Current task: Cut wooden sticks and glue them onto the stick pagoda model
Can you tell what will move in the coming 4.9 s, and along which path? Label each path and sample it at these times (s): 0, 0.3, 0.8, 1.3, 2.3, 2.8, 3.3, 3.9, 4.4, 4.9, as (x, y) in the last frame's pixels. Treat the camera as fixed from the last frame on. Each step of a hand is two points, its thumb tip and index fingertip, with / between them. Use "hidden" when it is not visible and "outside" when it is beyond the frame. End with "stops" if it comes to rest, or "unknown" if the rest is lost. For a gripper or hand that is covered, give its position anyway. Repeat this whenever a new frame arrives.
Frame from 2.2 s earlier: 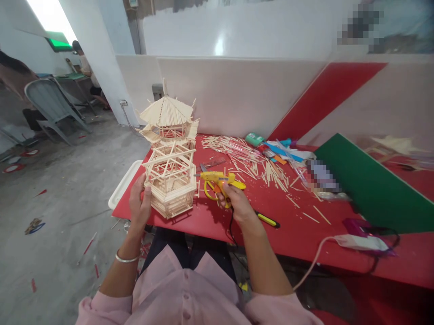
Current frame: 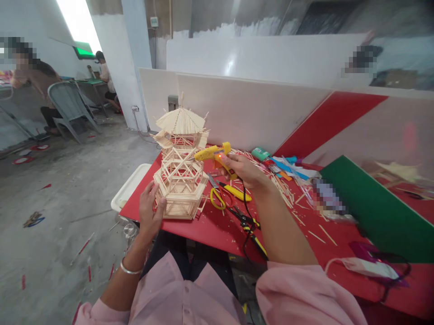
yellow hot glue gun: (214, 153) (211, 154) (210, 170) (224, 177) (213, 195) (218, 168) (209, 154) (214, 166) (226, 166) (202, 173)
left hand: (163, 198)/(159, 184) (169, 199)/(165, 182) (174, 201)/(168, 185) (175, 203)/(169, 184) (173, 197)/(167, 183) (195, 221)/(183, 201) (173, 199)/(166, 183) (178, 207)/(172, 191) (181, 210)/(174, 195) (177, 207)/(171, 198)
right hand: (217, 157)/(218, 165) (212, 159)/(217, 168) (210, 178)/(211, 178) (226, 187)/(225, 192) (218, 208)/(215, 202) (220, 176)/(224, 180) (213, 155)/(222, 166) (218, 173)/(224, 177) (229, 177)/(233, 182) (206, 183)/(210, 180)

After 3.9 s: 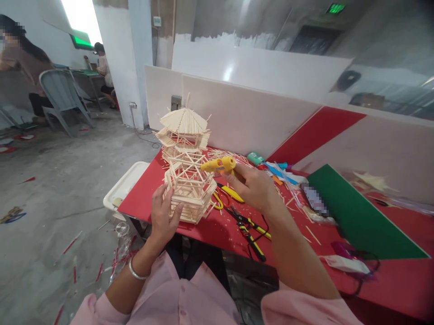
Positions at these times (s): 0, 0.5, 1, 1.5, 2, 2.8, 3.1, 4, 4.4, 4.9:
yellow hot glue gun: (219, 165) (231, 165) (207, 171) (218, 174) (196, 167) (214, 175) (230, 188) (225, 198) (231, 192) (220, 180)
left hand: (180, 204)/(175, 189) (183, 207)/(178, 192) (178, 205)/(174, 195) (191, 210)/(186, 193) (186, 211)/(184, 195) (177, 198)/(161, 178) (179, 198)/(166, 180) (177, 202)/(167, 181) (175, 200)/(166, 182) unknown
right hand: (223, 171)/(227, 177) (235, 176)/(236, 181) (212, 180)/(214, 178) (222, 178)/(224, 189) (199, 174)/(208, 176) (217, 187)/(221, 194) (233, 199)/(233, 204) (229, 207)/(227, 208) (231, 201)/(227, 204) (228, 181)/(224, 192)

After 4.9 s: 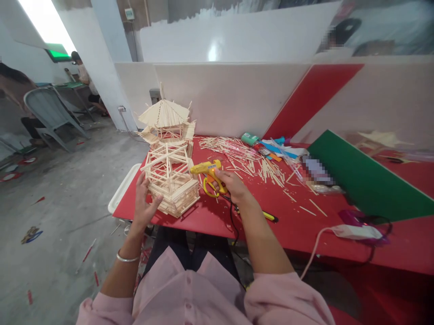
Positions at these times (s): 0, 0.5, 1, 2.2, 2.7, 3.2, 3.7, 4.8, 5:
yellow hot glue gun: (207, 169) (218, 176) (219, 177) (191, 166) (167, 182) (181, 159) (175, 158) (167, 165) (163, 162)
right hand: (214, 169)/(214, 181) (223, 178)/(222, 186) (225, 181)/(224, 190) (193, 177)/(200, 177) (170, 194)/(183, 186) (183, 165)/(196, 164) (176, 166)/(191, 164) (168, 171)/(182, 168) (164, 170)/(179, 165)

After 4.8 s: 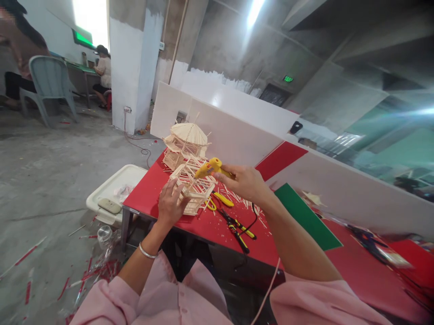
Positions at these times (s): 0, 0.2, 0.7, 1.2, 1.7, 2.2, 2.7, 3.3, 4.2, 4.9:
yellow hot glue gun: (209, 168) (208, 165) (208, 164) (208, 164) (208, 164) (230, 168) (239, 186) (217, 204) (234, 199) (222, 197)
left hand: (188, 197)/(184, 185) (188, 197)/(184, 185) (188, 197)/(184, 185) (188, 197)/(184, 185) (188, 197)/(185, 185) (189, 197)/(185, 185) (193, 196)/(188, 184) (197, 199)/(194, 190) stops
right hand: (214, 172)/(216, 174) (213, 170)/(215, 171) (212, 169)/(216, 171) (212, 169)/(215, 170) (211, 168)/(214, 169) (235, 174)/(237, 177) (243, 195)/(238, 198) (221, 213)/(222, 202) (237, 205)/(229, 208) (229, 200)/(221, 206)

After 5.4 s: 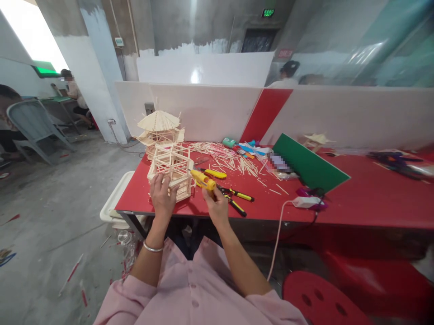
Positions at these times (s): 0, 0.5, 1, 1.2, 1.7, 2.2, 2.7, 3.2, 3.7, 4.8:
yellow hot glue gun: (204, 181) (205, 189) (211, 189) (205, 191) (206, 192) (211, 188) (209, 177) (210, 170) (211, 168) (190, 152)
hexagonal wooden stick pagoda tier: (171, 172) (170, 174) (171, 175) (172, 174) (172, 175) (170, 176) (167, 178) (170, 176) (168, 178) (164, 180)
left hand: (177, 184)/(171, 177) (174, 187)/(171, 177) (168, 186)/(168, 178) (169, 186)/(169, 178) (171, 187)/(169, 178) (162, 185)/(151, 175) (152, 186)/(157, 184) (158, 181)/(150, 173) (160, 183)/(151, 175) (165, 189)/(156, 179)
right hand: (203, 187)/(204, 187) (206, 198)/(204, 197) (211, 196)/(207, 198) (207, 198)/(205, 197) (207, 199)/(207, 195) (214, 193)/(212, 198) (211, 185)/(210, 189) (210, 179)/(209, 183) (211, 179)/(210, 185) (193, 156)/(195, 152)

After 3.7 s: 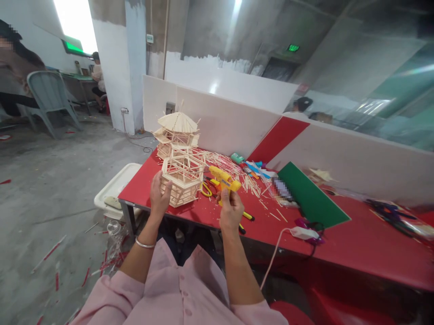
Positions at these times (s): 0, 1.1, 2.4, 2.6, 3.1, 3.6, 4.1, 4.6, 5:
yellow hot glue gun: (225, 179) (209, 159) (201, 158) (193, 158) (208, 165) (209, 174) (206, 184) (196, 180) (198, 186)
hexagonal wooden stick pagoda tier: (182, 178) (178, 179) (181, 182) (181, 182) (178, 182) (176, 183) (167, 179) stops
left hand: (170, 182)/(162, 171) (174, 188)/(167, 176) (182, 190)/(176, 175) (181, 190)/(175, 175) (163, 183)/(167, 184) (178, 168)/(176, 161) (159, 168)/(161, 168) (160, 177)/(159, 170) (164, 180)/(164, 173)
right hand: (225, 189)/(220, 195) (212, 163)/(212, 160) (203, 164)/(203, 163) (197, 164)/(197, 163) (210, 175)/(212, 173) (211, 182)/(213, 186) (204, 194)/(205, 192) (199, 190)/(198, 191) (201, 198)/(201, 198)

